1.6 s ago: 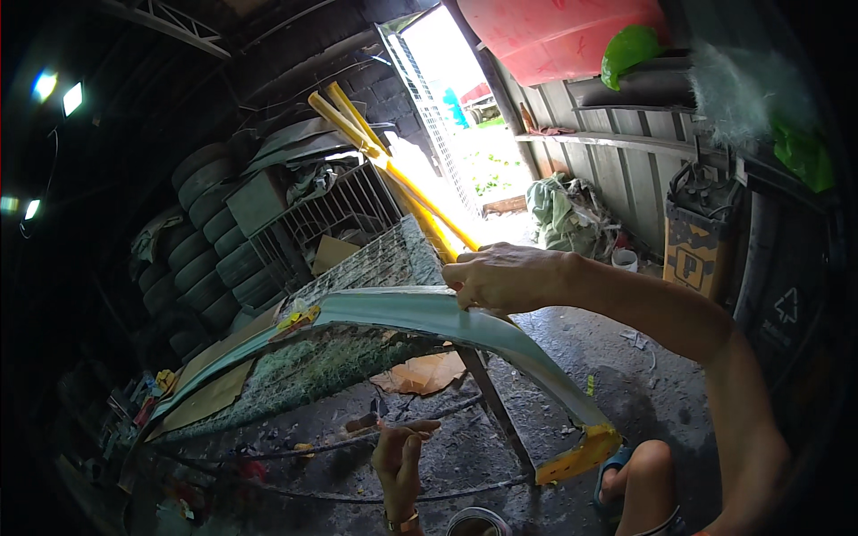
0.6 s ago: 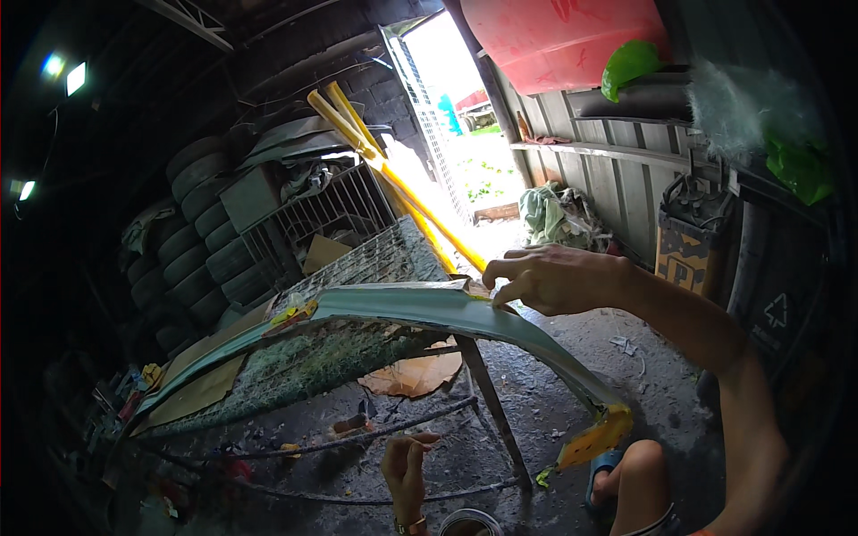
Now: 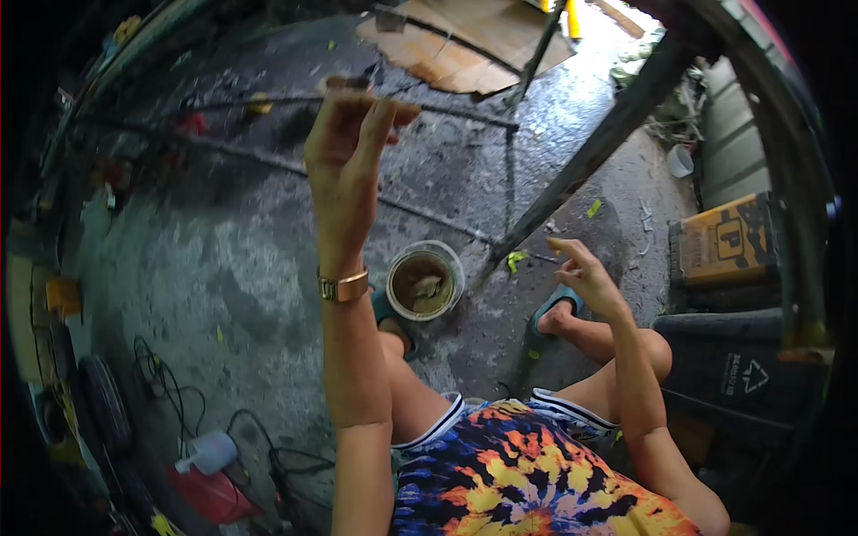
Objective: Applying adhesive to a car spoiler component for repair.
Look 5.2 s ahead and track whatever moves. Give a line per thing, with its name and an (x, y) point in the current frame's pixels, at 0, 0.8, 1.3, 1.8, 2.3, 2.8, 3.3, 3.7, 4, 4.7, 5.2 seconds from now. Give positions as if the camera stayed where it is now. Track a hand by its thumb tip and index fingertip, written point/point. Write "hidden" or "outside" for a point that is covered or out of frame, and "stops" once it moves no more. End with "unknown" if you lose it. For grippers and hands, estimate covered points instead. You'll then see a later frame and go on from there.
small lump of yellow putty: hidden (315, 186) (304, 206) (305, 205) hidden hidden hidden hidden hidden hidden hidden
left hand: (395, 104)/(397, 104) (308, 189)/(309, 187) (305, 207)/(304, 204) (311, 206)/(308, 203) (319, 189)/(325, 173) (427, 164)/(429, 152) (367, 190)/(366, 176) (350, 203)/(347, 194) (357, 204)/(355, 196) (362, 206)/(360, 199) (354, 216)/(350, 206)
right hand: (564, 267)/(556, 251) (447, 277)/(423, 274) (419, 281)/(401, 282) (411, 303)/(396, 305) (581, 330)/(560, 305) (797, 204)/(798, 157) (708, 88)/(695, 44) (714, 102)/(710, 54) (712, 99)/(704, 51) (727, 90)/(710, 44) (732, 105)/(714, 61)

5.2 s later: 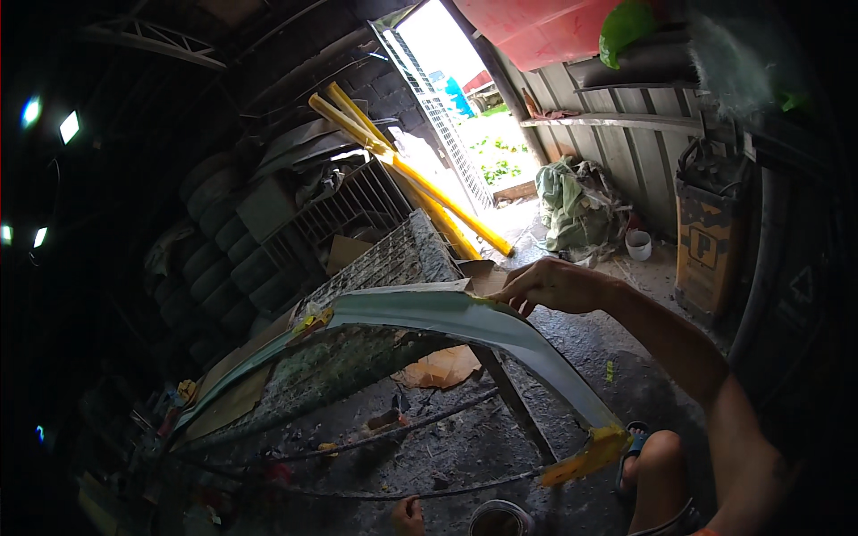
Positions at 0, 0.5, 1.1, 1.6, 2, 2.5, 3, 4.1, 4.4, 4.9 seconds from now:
left hand: (414, 503)/(410, 498) (416, 508)/(414, 501) (448, 482)/(446, 478) (435, 495)/(435, 492) (442, 512)/(442, 507) (442, 506)/(440, 499) (449, 497)/(445, 494) (455, 495)/(453, 492) stops
right hand: (524, 296)/(485, 297) (567, 290)/(526, 280) (560, 505)/(544, 505) outside (547, 501)/(550, 505) (574, 278)/(542, 268) (498, 278)/(462, 279) (489, 284)/(469, 304) (491, 289)/(478, 303) (545, 286)/(526, 287)

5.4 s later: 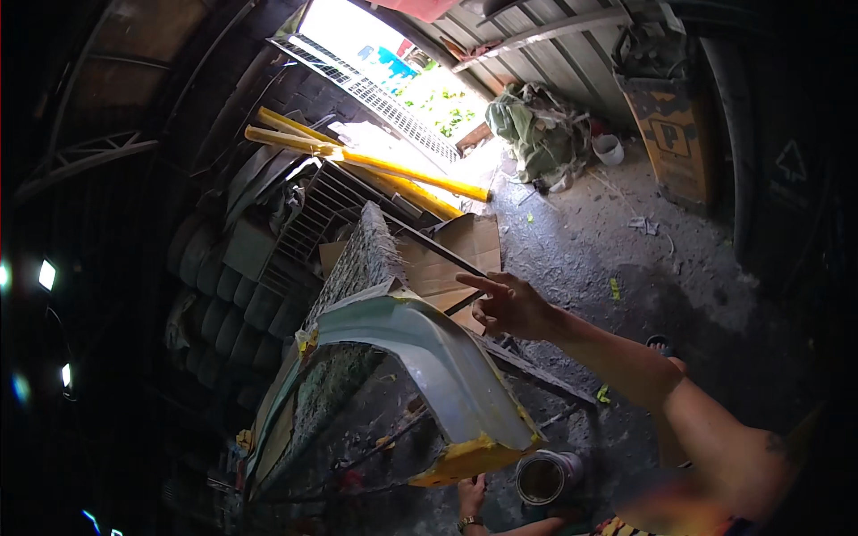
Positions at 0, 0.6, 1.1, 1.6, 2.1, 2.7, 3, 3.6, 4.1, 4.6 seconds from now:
left hand: (484, 470)/(484, 472) (474, 483)/(475, 482) (490, 449)/(489, 448) (500, 436)/(499, 429) (489, 446)/(488, 441) (341, 297)/(334, 280) (358, 309)/(339, 284) (359, 306)/(319, 278) stops
right hand: (496, 274)/(462, 275) (474, 341)/(465, 327) (432, 269)/(417, 277) (428, 268)/(426, 282) (431, 259)/(422, 284) (433, 286)/(423, 317) (428, 289)/(422, 318) (427, 292)/(411, 317) (427, 292)/(406, 314) (418, 294)/(394, 306)

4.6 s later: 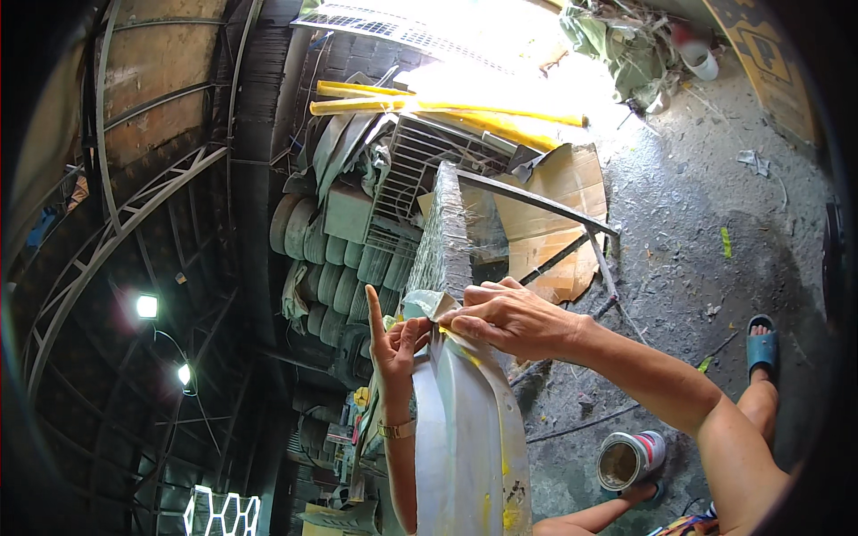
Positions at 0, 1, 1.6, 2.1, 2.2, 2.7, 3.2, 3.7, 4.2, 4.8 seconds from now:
left hand: (415, 318)/(367, 289) (426, 314)/(382, 282) (415, 313)/(373, 281) (434, 307)/(406, 278) (430, 306)/(408, 280) (437, 299)/(437, 283) (438, 299)/(435, 284) (431, 302)/(433, 289) (432, 350)/(451, 330) (433, 360)/(445, 323)
right hand: (460, 325)/(446, 323) (471, 308)/(469, 311) (520, 319)/(506, 323) (527, 295)/(491, 290) (500, 303)/(464, 302) (482, 313)/(459, 313) (472, 320)/(465, 310) (484, 304)/(450, 304) (498, 306)/(459, 310) (496, 305)/(464, 309)

